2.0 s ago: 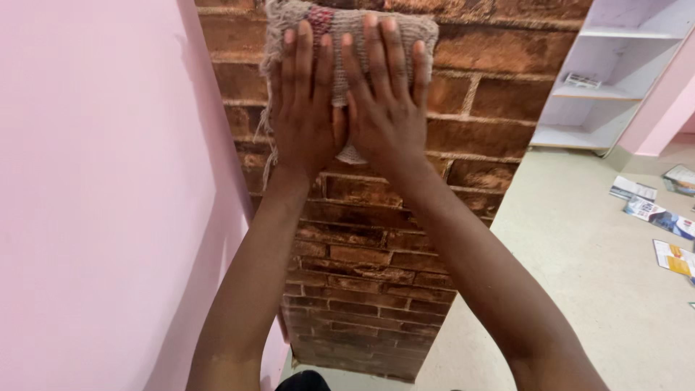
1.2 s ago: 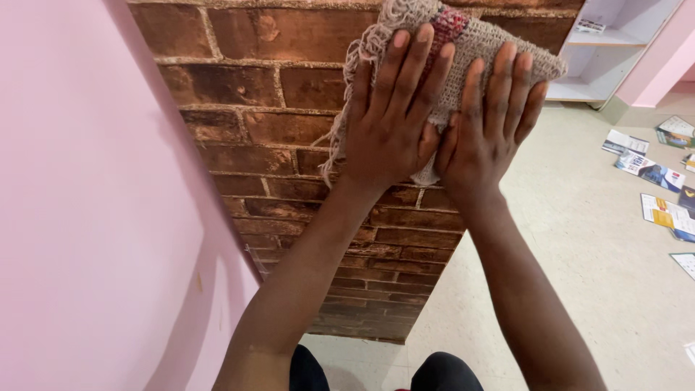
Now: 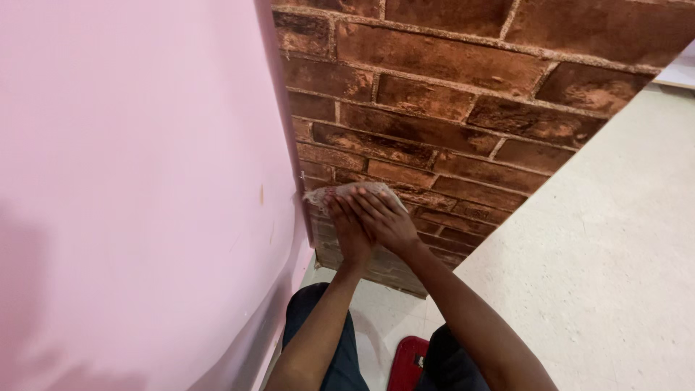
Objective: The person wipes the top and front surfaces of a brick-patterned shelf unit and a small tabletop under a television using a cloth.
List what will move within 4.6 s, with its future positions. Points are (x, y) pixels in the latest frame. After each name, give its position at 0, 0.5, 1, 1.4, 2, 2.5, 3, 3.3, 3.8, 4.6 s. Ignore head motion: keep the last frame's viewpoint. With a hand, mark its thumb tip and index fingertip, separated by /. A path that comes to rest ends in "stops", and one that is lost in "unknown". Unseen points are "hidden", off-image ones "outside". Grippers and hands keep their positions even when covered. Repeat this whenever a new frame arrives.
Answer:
gray woven cloth with red stripe: (354, 206) (526, 127) (454, 190) (328, 148) (460, 120) outside outside outside hidden outside
left hand: (369, 211)/(338, 196) (518, 145)/(538, 111) (449, 207)/(457, 181) (332, 159)/(299, 140) (461, 142)/(458, 100) outside unknown
right hand: (365, 217)/(350, 196) (538, 141)/(565, 111) (464, 201)/(477, 180) (329, 167)/(314, 139) (470, 131)/(480, 100) outside unknown

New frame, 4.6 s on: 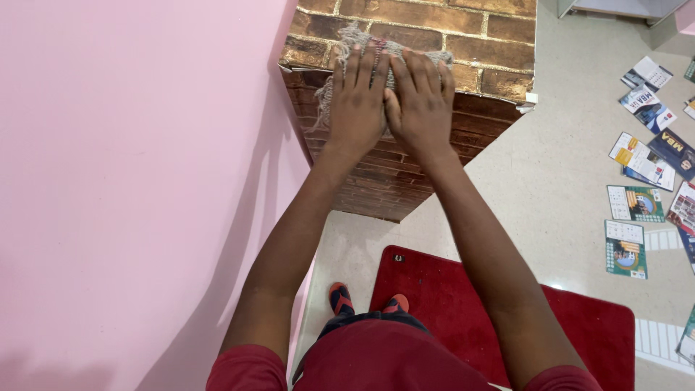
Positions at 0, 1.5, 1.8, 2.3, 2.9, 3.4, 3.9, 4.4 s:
gray woven cloth with red stripe: (380, 76) (517, 43) outside outside outside outside outside outside
left hand: (380, 88)/(379, 48) (553, 14)/outside outside outside outside outside outside outside
right hand: (390, 90)/(398, 57) outside outside outside outside outside outside outside

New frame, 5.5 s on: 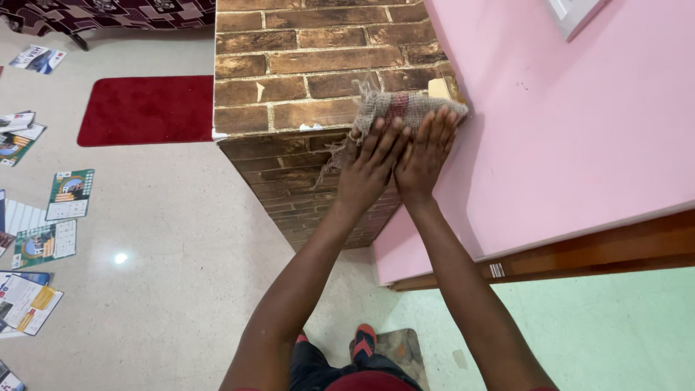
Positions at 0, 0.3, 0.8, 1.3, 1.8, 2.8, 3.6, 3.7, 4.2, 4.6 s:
gray woven cloth with red stripe: (400, 122) (360, 128) (298, 144) (343, 187) (370, 170) (295, 214) (371, 215) (366, 227) (310, 213) (321, 240)
left hand: (390, 153)/(406, 129) (349, 160)/(357, 136) (309, 161)/(290, 148) (336, 197)/(337, 186) (361, 184)/(366, 174) (297, 217)/(284, 211) (367, 224)/(372, 216) (359, 236)/(366, 228) (311, 221)/(309, 213) (326, 246)/(315, 239)
right hand: (411, 135)/(430, 111) (367, 140)/(380, 112) (306, 157)/(307, 132) (347, 194)/(356, 178) (379, 173)/(391, 162) (294, 220)/(292, 211) (378, 216)/(389, 210) (372, 228)/(382, 221) (314, 221)/(319, 213) (329, 245)/(321, 238)

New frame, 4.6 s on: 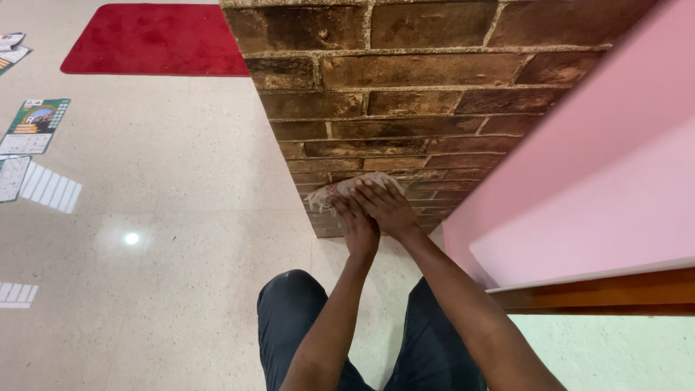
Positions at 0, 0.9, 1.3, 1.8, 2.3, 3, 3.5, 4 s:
gray woven cloth with red stripe: (355, 193) (444, 104) (325, 82) outside hidden hidden hidden hidden
left hand: (361, 208)/(344, 190) (412, 135)/(446, 97) (332, 116)/(306, 82) (392, 30)/outside unknown
right hand: (368, 203)/(355, 186) (449, 112)/(492, 76) (329, 104)/(330, 61) (416, 7)/outside unknown

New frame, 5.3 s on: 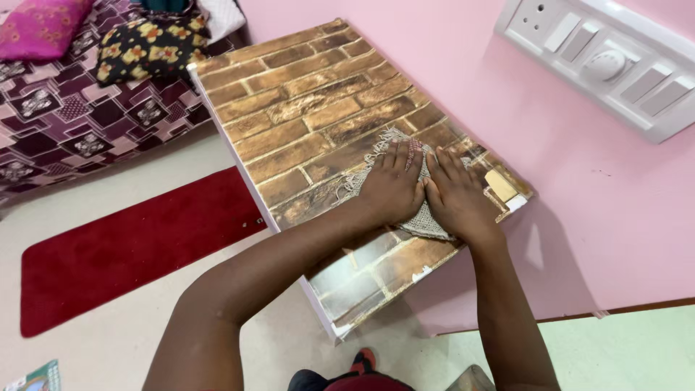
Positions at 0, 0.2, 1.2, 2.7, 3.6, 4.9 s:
gray woven cloth with red stripe: (414, 185) (432, 162) (368, 213) (348, 72) (268, 133) (207, 90)
left hand: (421, 179)/(414, 146) (443, 160)/(444, 130) (370, 216)/(392, 183) (346, 66)/(366, 48) (266, 143)/(293, 115) (208, 111)/(213, 77)
right hand: (428, 180)/(430, 152) (448, 162)/(457, 140) (373, 222)/(402, 199) (355, 66)/(376, 56) (268, 138)/(292, 119) (205, 116)/(197, 83)

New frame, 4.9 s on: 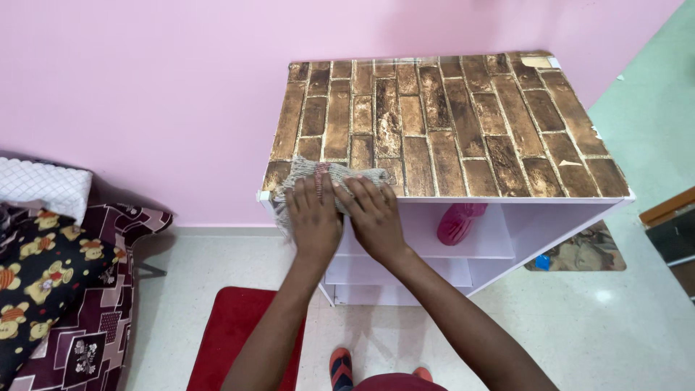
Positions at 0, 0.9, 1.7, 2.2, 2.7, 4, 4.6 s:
gray woven cloth with red stripe: (331, 188) (581, 195) (301, 194) (500, 190) (589, 186) (317, 188) (285, 216)
left hand: (332, 208)/(325, 173) (577, 216)/(589, 176) (294, 215)/(288, 179) (503, 206)/(506, 169) (616, 212)/(651, 188) (304, 213)/(307, 177) (294, 243)/(275, 224)
right hand: (355, 207)/(336, 184) (585, 213)/(610, 176) (316, 216)/(301, 182) (516, 207)/(520, 171) (584, 202)/(638, 195) (328, 207)/(316, 174) (287, 247)/(280, 228)

